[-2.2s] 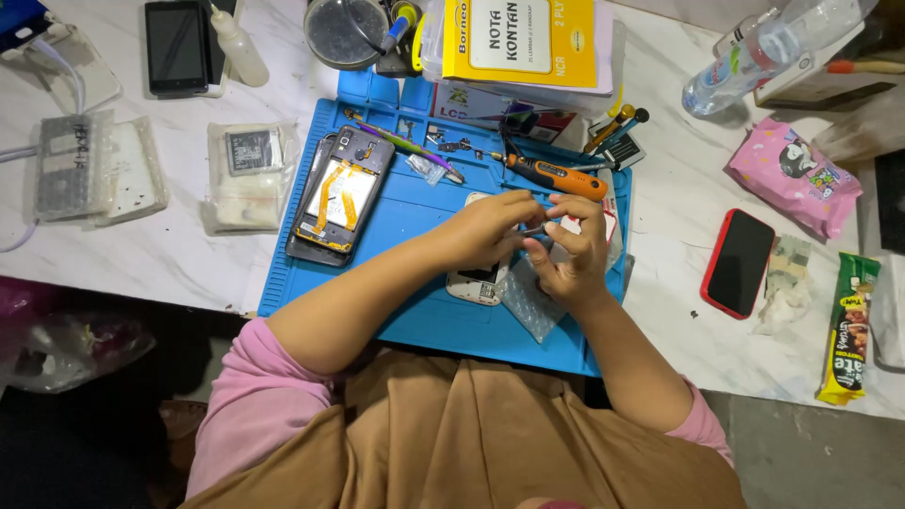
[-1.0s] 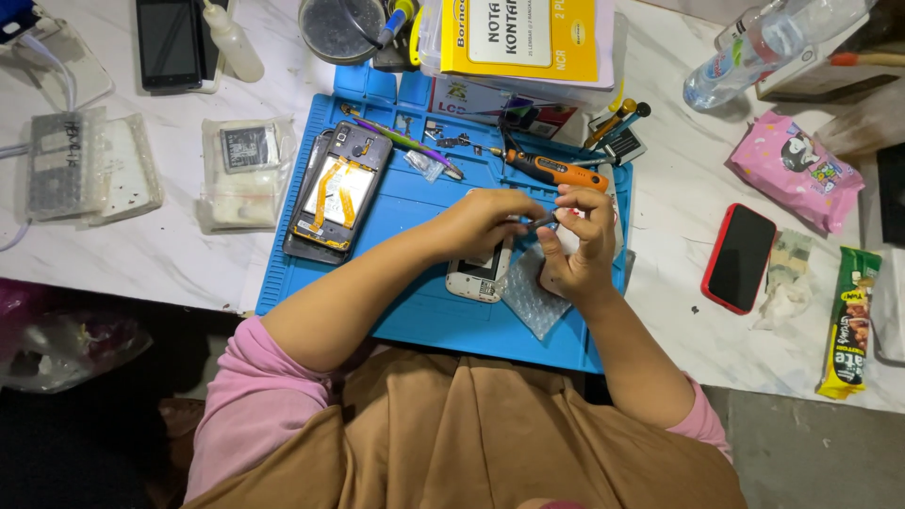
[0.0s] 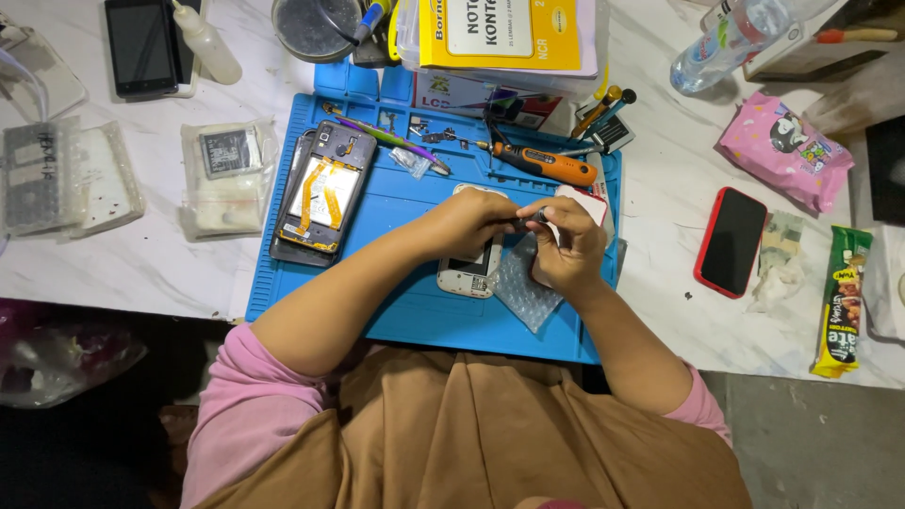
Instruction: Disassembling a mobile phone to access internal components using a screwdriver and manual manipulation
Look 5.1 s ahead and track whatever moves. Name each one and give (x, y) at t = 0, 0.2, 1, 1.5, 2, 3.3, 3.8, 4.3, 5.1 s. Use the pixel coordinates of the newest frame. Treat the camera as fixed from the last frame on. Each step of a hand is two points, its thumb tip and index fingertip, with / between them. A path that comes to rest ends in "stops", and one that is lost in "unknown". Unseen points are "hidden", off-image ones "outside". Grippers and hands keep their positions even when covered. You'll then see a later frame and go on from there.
small flat gray phone battery: (530, 221) (526, 218) (515, 218) (526, 221) (522, 210) (507, 242) (515, 253) (519, 247) (531, 240)
left hand: (514, 232)/(514, 229) (515, 229)/(511, 218) (512, 233)/(504, 222) (517, 228)/(506, 216) (496, 231)/(495, 222) (491, 252)/(492, 244) (503, 263)/(508, 256) (502, 264)/(519, 256) (515, 262)/(525, 244)
right hand: (527, 220)/(543, 214) (511, 224)/(537, 207) (515, 220)/(526, 204) (513, 220)/(533, 202) (520, 215)/(540, 190) (500, 248)/(520, 222) (512, 256)/(521, 249) (516, 257)/(525, 248) (516, 250)/(540, 243)

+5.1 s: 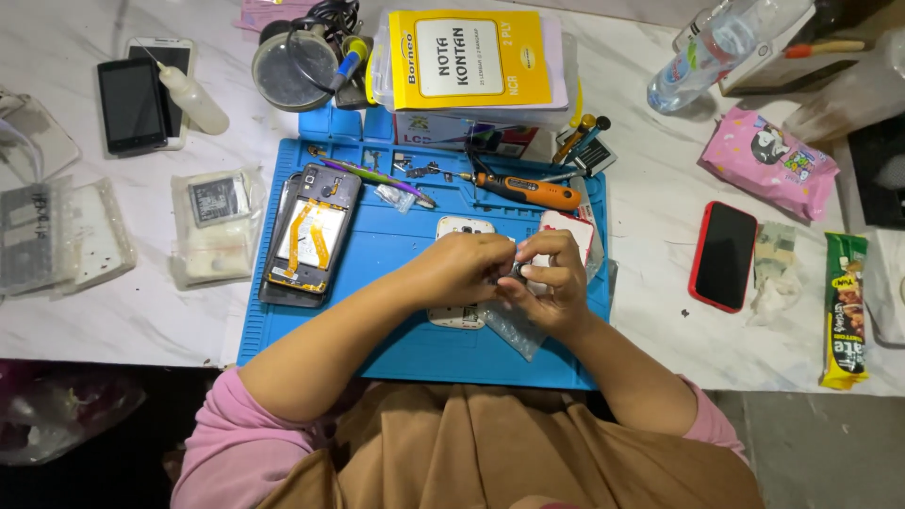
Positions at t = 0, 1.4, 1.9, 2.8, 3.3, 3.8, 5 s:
small flat gray phone battery: (516, 270) (510, 269) (499, 279) (500, 289) (511, 278) (520, 252) (534, 247)
left hand: (503, 291)/(512, 273) (499, 287)/(506, 277) (488, 291)/(494, 272) (484, 289)/(474, 278) (487, 290)/(483, 273) (484, 290)/(485, 282) (492, 280)/(493, 283)
right hand: (501, 282)/(524, 273) (493, 284)/(518, 274) (493, 281)/(503, 273) (482, 300)/(491, 281) (494, 273)/(503, 255) (518, 257)/(538, 227) (528, 248)/(541, 215)

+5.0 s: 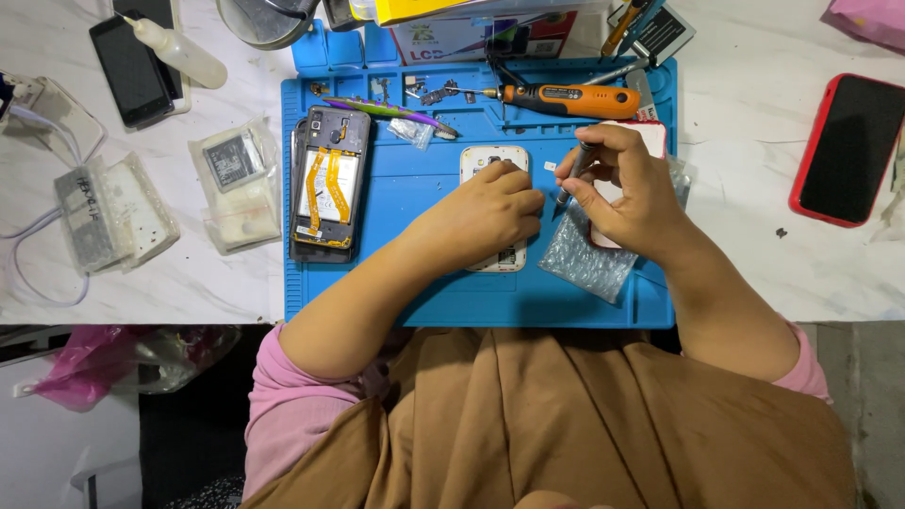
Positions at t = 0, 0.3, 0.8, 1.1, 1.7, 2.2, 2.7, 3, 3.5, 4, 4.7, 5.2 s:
small flat gray phone battery: (573, 177) (563, 190) (514, 248) (506, 260) (504, 261) (504, 268) (508, 269) (515, 272) (503, 279) (502, 282) stops
left hand: (526, 219)/(527, 222) (524, 207)/(521, 208) (427, 166)/(448, 161) (459, 206)/(466, 187) (492, 260)/(485, 251) (499, 282)/(496, 278) (509, 285)/(501, 262) (505, 291)/(500, 289) (495, 271)/(507, 275) (505, 269)/(494, 278) (499, 266)/(507, 274) (505, 269)/(498, 280)
right hand: (566, 178)/(580, 135) (554, 195)/(567, 148) (504, 255)/(517, 234) (497, 266)/(506, 250) (495, 268)/(495, 257) (501, 280)/(492, 289) (511, 288)/(502, 291) (522, 299)/(506, 290) (527, 302)/(499, 303) (528, 294)/(505, 295) (524, 300)/(503, 298) (518, 310)/(502, 307)

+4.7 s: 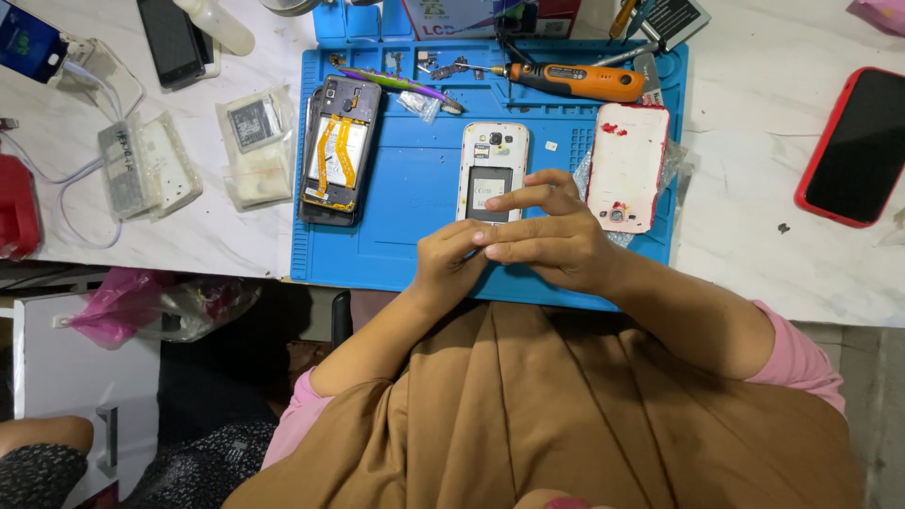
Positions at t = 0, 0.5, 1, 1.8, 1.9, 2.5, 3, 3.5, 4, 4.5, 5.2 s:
left hand: (492, 236)/(499, 243) (497, 238)/(489, 248) (495, 239)/(486, 250) (497, 243)/(499, 250) (495, 238)/(483, 251) (491, 247)/(494, 252) (495, 237)/(487, 242) (497, 249)/(483, 225) (451, 232)/(474, 224) (457, 229)/(476, 226) (474, 229)/(481, 225)
right hand: (503, 259)/(484, 257) (495, 268)/(482, 265) (497, 265)/(483, 269) (492, 267)/(478, 282) (486, 269)/(469, 280) (487, 263)/(465, 274) (491, 255)/(473, 263) (481, 246)/(469, 241) (484, 246)/(469, 240) (488, 239)/(476, 218) (489, 234)/(477, 219)

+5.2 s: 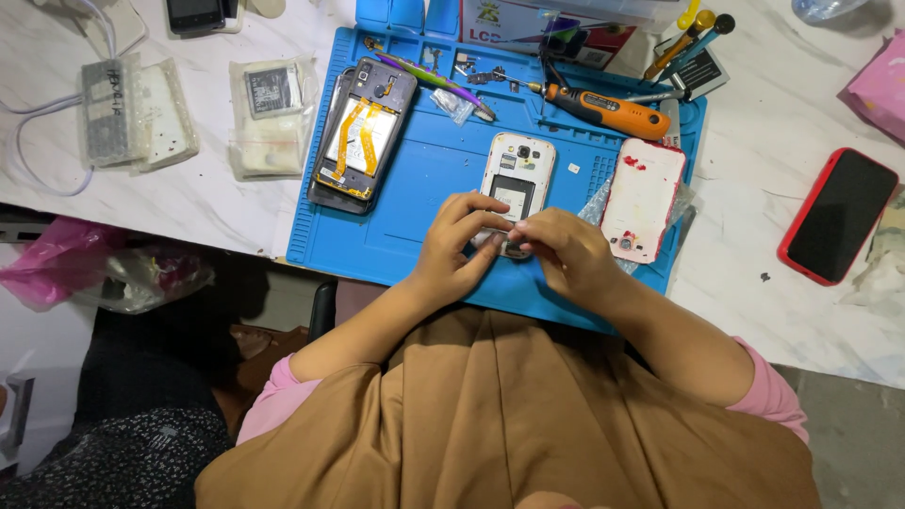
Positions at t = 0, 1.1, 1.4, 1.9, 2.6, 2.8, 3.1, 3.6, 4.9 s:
small flat gray phone battery: (513, 238) (514, 237) (517, 237) (521, 244) (533, 241) (538, 240) (541, 241) (534, 255) (532, 256)
left hand: (500, 232)/(509, 229) (493, 240)/(512, 226) (498, 248)/(505, 236) (503, 253)/(504, 245) (510, 234)/(500, 240) (479, 204)/(467, 212) (458, 182)/(466, 176) (525, 253)/(542, 254) (523, 247)/(518, 259)
right hand: (517, 239)/(511, 223) (517, 238)/(522, 207) (516, 245)/(521, 214) (519, 247)/(533, 216) (528, 246)/(528, 223) (529, 242)/(528, 220) (527, 246)/(529, 226) (531, 262)/(535, 260) (533, 281)/(527, 278)

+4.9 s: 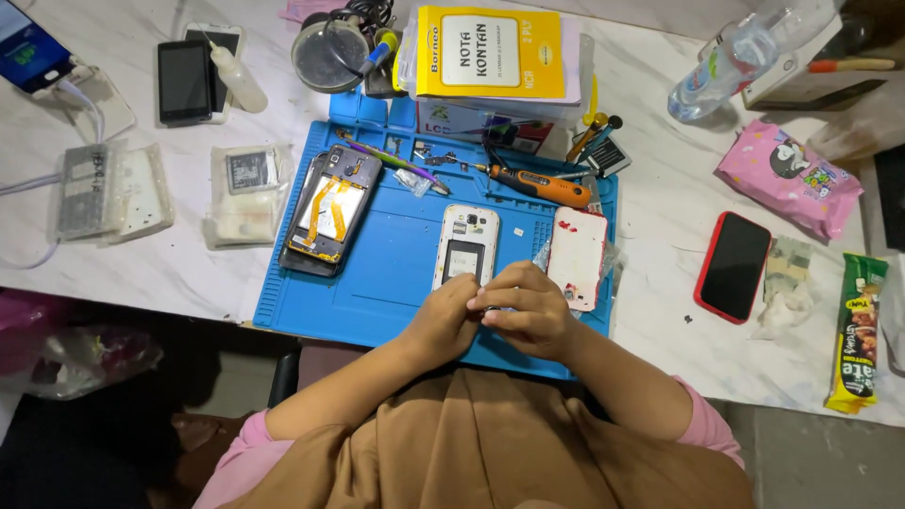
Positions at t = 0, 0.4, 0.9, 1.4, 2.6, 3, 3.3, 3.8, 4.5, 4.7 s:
small flat gray phone battery: (485, 307) (495, 297) (492, 301) (492, 301) (472, 291) (478, 292) (473, 302) (478, 294) (477, 300) (473, 299)
left hand: (478, 302)/(475, 313) (487, 303)/(500, 299) (486, 301)/(499, 293) (491, 301)/(501, 303) (475, 297)/(458, 287) (472, 298)/(469, 295) (476, 301)/(469, 306) (479, 300)/(477, 303) stops
right hand: (486, 324)/(481, 321) (486, 302)/(491, 294) (482, 308)/(494, 304) (485, 308)/(494, 306) (479, 297)/(477, 288) (478, 297)/(483, 281) (480, 316)/(471, 316) (490, 307)/(471, 305) (476, 315)/(465, 312) (483, 312)/(463, 309)

